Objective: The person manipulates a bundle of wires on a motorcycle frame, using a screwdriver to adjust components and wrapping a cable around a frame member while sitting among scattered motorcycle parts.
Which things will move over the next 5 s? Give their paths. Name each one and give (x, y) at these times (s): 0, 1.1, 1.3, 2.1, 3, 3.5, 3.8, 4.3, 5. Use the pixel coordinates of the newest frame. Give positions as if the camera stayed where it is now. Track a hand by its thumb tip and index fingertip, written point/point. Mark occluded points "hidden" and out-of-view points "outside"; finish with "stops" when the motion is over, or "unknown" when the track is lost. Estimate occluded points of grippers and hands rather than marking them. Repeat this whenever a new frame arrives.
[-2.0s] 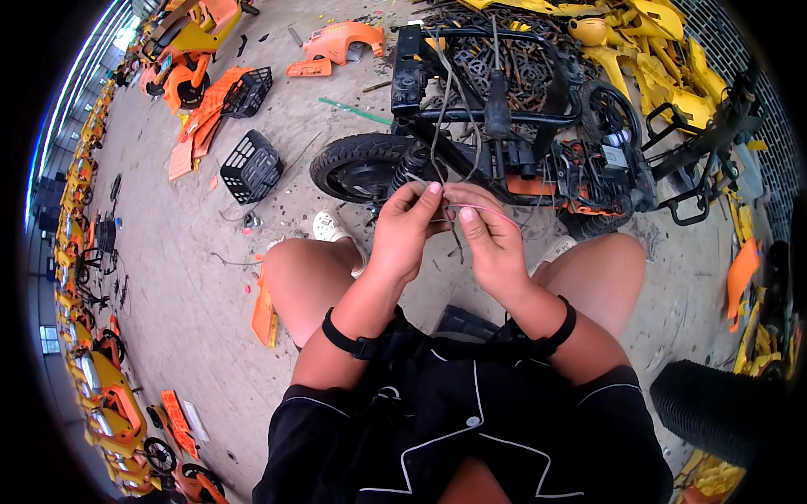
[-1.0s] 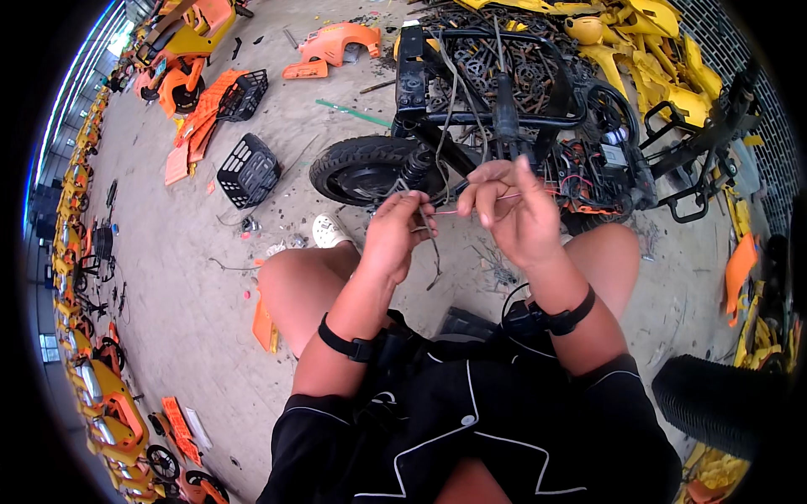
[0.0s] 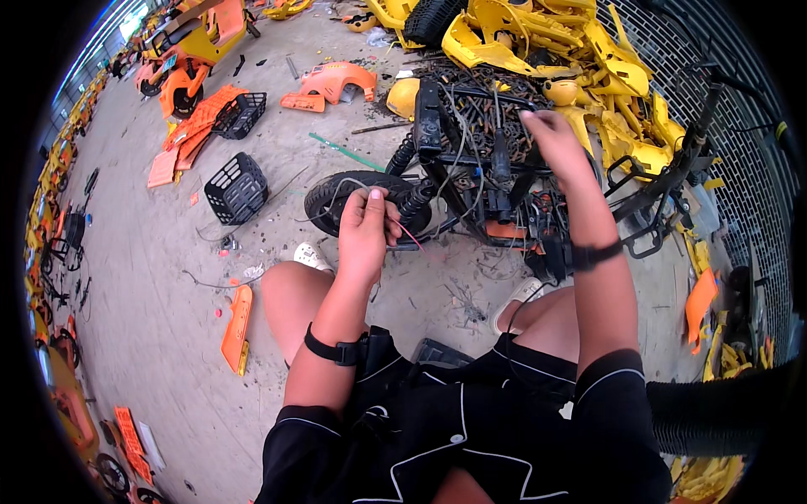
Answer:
long black-handled screwdriver: (499, 141) (465, 275) (460, 247) (469, 247) (498, 220) (482, 246) (438, 297) (476, 229) (457, 330)
gray cable with pink inner wire: (388, 214) (396, 203) (401, 218) (378, 242) (390, 241) (388, 235) (398, 245) (409, 239) (415, 271)
left hand: (375, 192)/(385, 196) (394, 195)/(394, 194) (394, 200)/(398, 201) (366, 219)/(376, 216) (387, 216)/(391, 222) (393, 226)/(395, 231) (398, 226)/(402, 233) (408, 237)/(410, 238) (425, 269)/(422, 269)
right hand: (518, 115)/(533, 118) (480, 300)/(485, 267) (470, 270)/(469, 236) (481, 275)/(473, 245) (510, 272)/(500, 247) (512, 270)/(501, 250) (484, 318)/(461, 303) (507, 273)/(498, 252) (500, 327)/(484, 327)

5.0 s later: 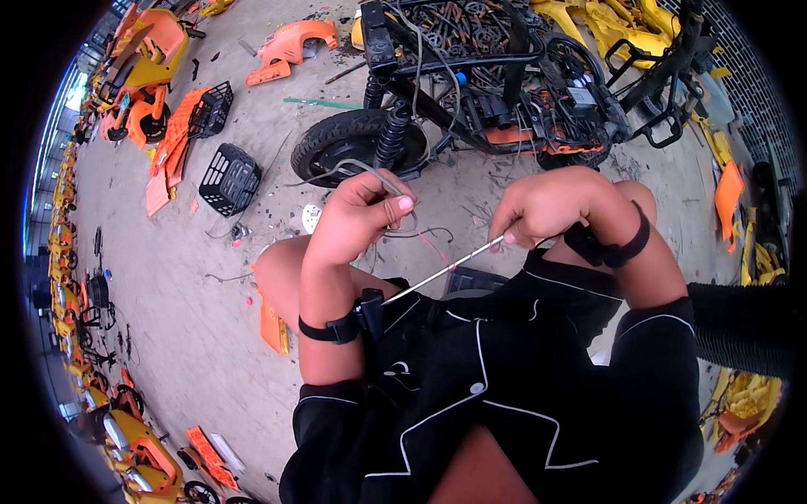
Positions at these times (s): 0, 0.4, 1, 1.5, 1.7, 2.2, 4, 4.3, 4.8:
long black-handled screwdriver: (472, 256) (457, 146) (419, 244) (451, 170) (414, 135) (403, 146) (409, 128) (396, 170) (378, 199)
gray cable with pink inner wire: (403, 202) (404, 173) (403, 184) (401, 170) (390, 156) (388, 175) (398, 152) (391, 167) (371, 179)
left hand: (413, 197)/(410, 198) (404, 171)/(402, 171) (412, 176)/(414, 185) (414, 172)/(414, 175) (379, 158)/(382, 158) (373, 154)/(389, 164) (382, 139)/(399, 150) (365, 135)/(386, 139) (337, 139)/(351, 139)
right hand: (517, 244)/(500, 247) (500, 172)/(491, 162) (458, 240)/(460, 258) (476, 176)/(480, 173) (428, 150)/(432, 161) (430, 169)/(421, 179) (414, 153)/(397, 140) (392, 186)/(404, 178) (368, 201)/(392, 200)

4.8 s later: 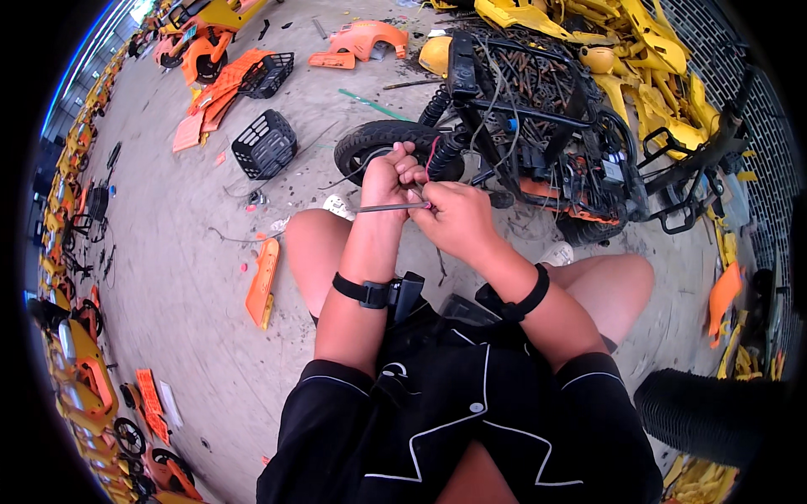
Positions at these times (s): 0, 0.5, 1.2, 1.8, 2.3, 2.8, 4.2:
long black-handled screwdriver: (422, 205) (424, 236) (472, 262) (564, 335) (651, 381) (693, 219) (566, 127)
gray cable with pink inner wire: (419, 186) (408, 185) (435, 163) (435, 175) (423, 204) (435, 171) (424, 159)
left hand: (397, 141)/(410, 146) (381, 123)/(389, 126) (358, 73)/(366, 68) (264, 54)/(266, 50) (212, 94)/(216, 92) (210, 85)/(226, 77) (401, 153)/(412, 159)
right hand: (414, 205)/(434, 210) (420, 215)/(442, 226) (471, 235)/(497, 245) (561, 298)/(589, 313) (641, 340)/(654, 352) (691, 194)/(677, 231) (574, 128)/(568, 112)

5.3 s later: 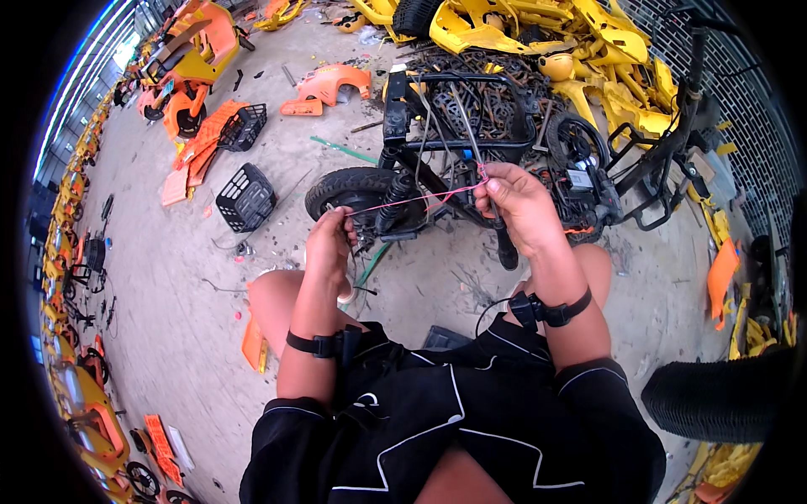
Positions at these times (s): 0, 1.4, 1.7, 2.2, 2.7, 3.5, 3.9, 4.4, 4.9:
long black-handled screwdriver: (483, 173) (445, 266) (459, 201) (446, 219) (448, 249) (443, 205) (433, 283) (419, 220) (434, 240)
gray cable with pink inner wire: (356, 214) (347, 206) (339, 253) (354, 236) (356, 234) (405, 245) (397, 246) (389, 227) (403, 254)
left hand: (338, 209)/(348, 211) (342, 190)/(351, 197) (319, 242)/(336, 249) (345, 227)/(353, 234) (360, 229)/(368, 236) (411, 248)/(413, 247) (407, 229)/(404, 239) (383, 218)/(391, 223) (410, 248)/(406, 255)
right hand: (491, 180)/(480, 173) (453, 268)/(454, 259) (467, 209)/(466, 212) (459, 229)/(463, 226) (455, 248)/(460, 241) (455, 213)/(460, 212) (442, 282)/(442, 280) (428, 228)/(426, 226) (441, 245)/(447, 241)

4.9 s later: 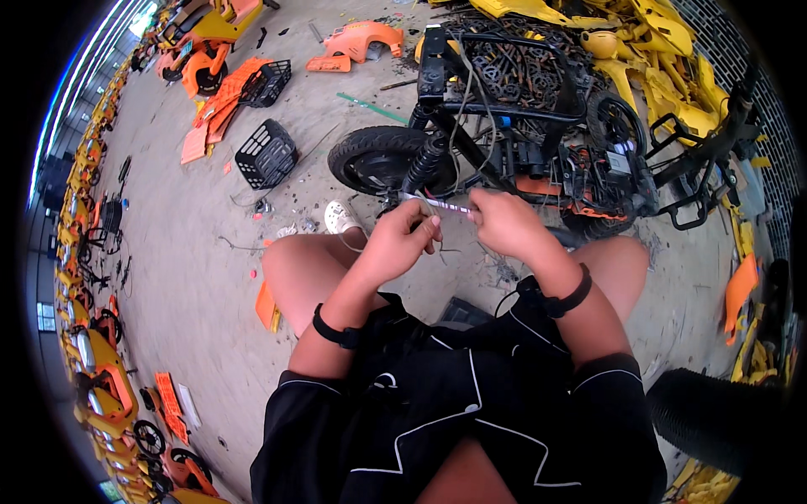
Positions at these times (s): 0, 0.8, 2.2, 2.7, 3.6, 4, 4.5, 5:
long black-handled screwdriver: (465, 212) (459, 182) (451, 201) (451, 199) (453, 172) (422, 193) (406, 210) (398, 201)
gray cable with pink inner wire: (431, 224) (432, 209) (450, 224) (452, 222) (430, 184) (409, 185) (395, 186) (384, 175)
left hand: (439, 219)/(435, 226) (425, 196)/(434, 201) (440, 202)/(450, 202) (443, 197)/(455, 196) (383, 152)/(399, 153) (381, 142)/(391, 147) (368, 129)/(375, 134) (357, 115)/(360, 118)
right hand: (473, 218)/(480, 214) (471, 193)/(476, 188) (464, 211)/(462, 203) (459, 205)/(450, 191) (439, 183)/(446, 174) (417, 200)/(422, 189) (395, 225)/(414, 217) (389, 209)/(412, 207)

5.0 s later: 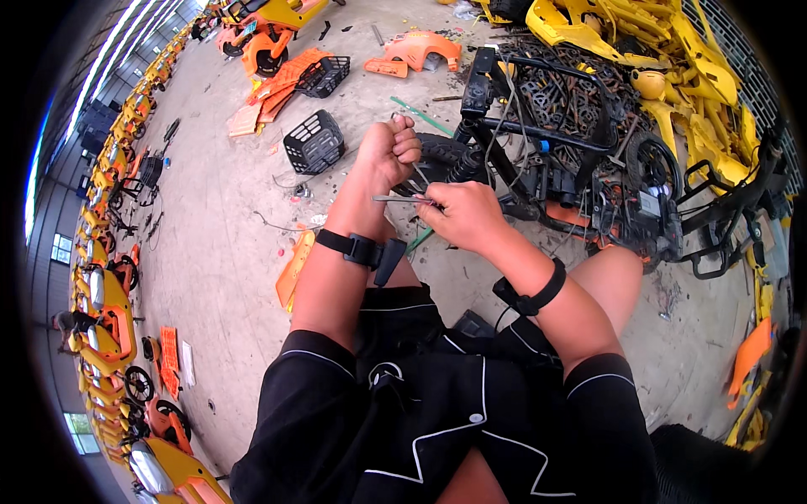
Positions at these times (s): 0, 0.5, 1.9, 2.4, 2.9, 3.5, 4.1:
long black-handled screwdriver: (429, 202) (437, 222) (552, 322) (611, 307) (650, 277) (664, 122) (617, 144)
gray cable with pink inner wire: (420, 176) (425, 168) (367, 183) (357, 202) (408, 179) (372, 187) (397, 191)
left hand: (405, 119)/(407, 121) (398, 97)/(401, 99) (219, 82)/(222, 77) (161, 113)/(161, 110) (209, 113)/(210, 108) (279, 129)/(328, 124) (378, 182)/(411, 175)
right hand: (419, 207)/(440, 209) (436, 223)/(453, 222) (532, 314)/(561, 318) (596, 320)/(619, 319) (654, 283)/(661, 293) (597, 121)/(610, 161) (606, 125)/(599, 133)

